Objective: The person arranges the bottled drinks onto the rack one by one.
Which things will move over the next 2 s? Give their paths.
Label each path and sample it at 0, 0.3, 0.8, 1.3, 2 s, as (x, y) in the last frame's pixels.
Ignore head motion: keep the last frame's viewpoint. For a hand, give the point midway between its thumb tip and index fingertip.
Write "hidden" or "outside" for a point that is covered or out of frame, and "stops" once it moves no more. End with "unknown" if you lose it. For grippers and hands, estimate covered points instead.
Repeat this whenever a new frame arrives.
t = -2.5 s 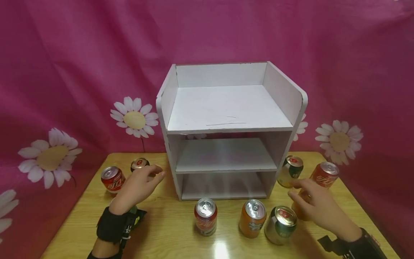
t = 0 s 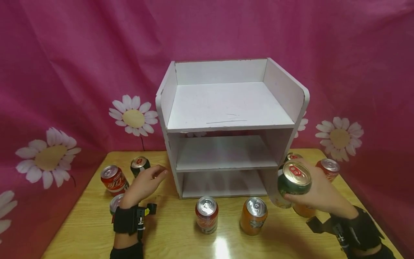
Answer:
green and white kvass can: (285, 182) (287, 168) (274, 138) (268, 117) (252, 99)

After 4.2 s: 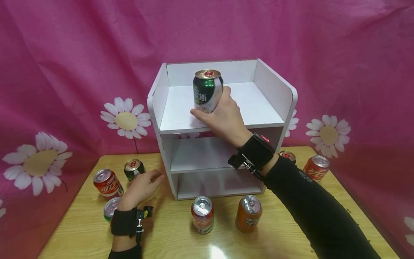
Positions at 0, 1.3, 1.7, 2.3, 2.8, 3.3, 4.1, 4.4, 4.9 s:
green and white kvass can: (208, 95) (190, 95) (189, 95) (189, 95) (187, 96) (187, 96) (181, 97) (178, 96) (176, 96)
right hand: (207, 102) (191, 103) (189, 104) (188, 105) (189, 108) (187, 105) (184, 109) (181, 110) (179, 110)

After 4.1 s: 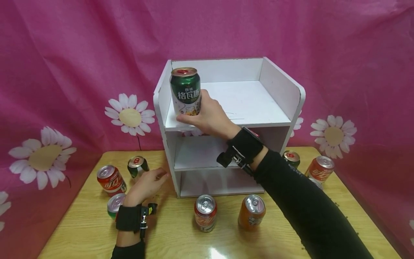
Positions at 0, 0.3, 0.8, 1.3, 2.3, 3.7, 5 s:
orange Fanta can: (315, 185) (315, 185) (315, 185) (315, 185) (315, 185) (306, 195) (306, 184)
right hand: (189, 107) (186, 107) (184, 107) (182, 107) (263, 136) (303, 185) (300, 177)

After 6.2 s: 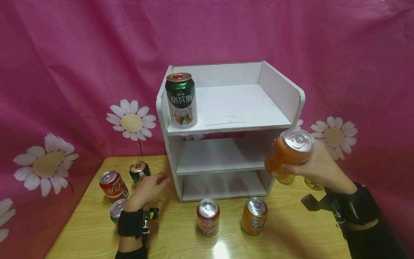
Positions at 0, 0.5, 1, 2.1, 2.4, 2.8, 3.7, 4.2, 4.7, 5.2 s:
orange Fanta can: (289, 154) (284, 129) (275, 112) (255, 101) (253, 101) (250, 99) (233, 96) stops
right hand: (282, 152) (276, 124) (266, 108) (250, 97) (247, 98) (242, 103) (228, 103) (227, 103) stops

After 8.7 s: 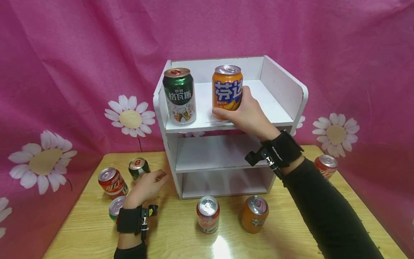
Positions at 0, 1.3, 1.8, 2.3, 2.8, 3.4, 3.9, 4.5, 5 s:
right hand: (225, 102) (224, 102) (229, 99) (257, 142) (256, 191) (251, 202) stops

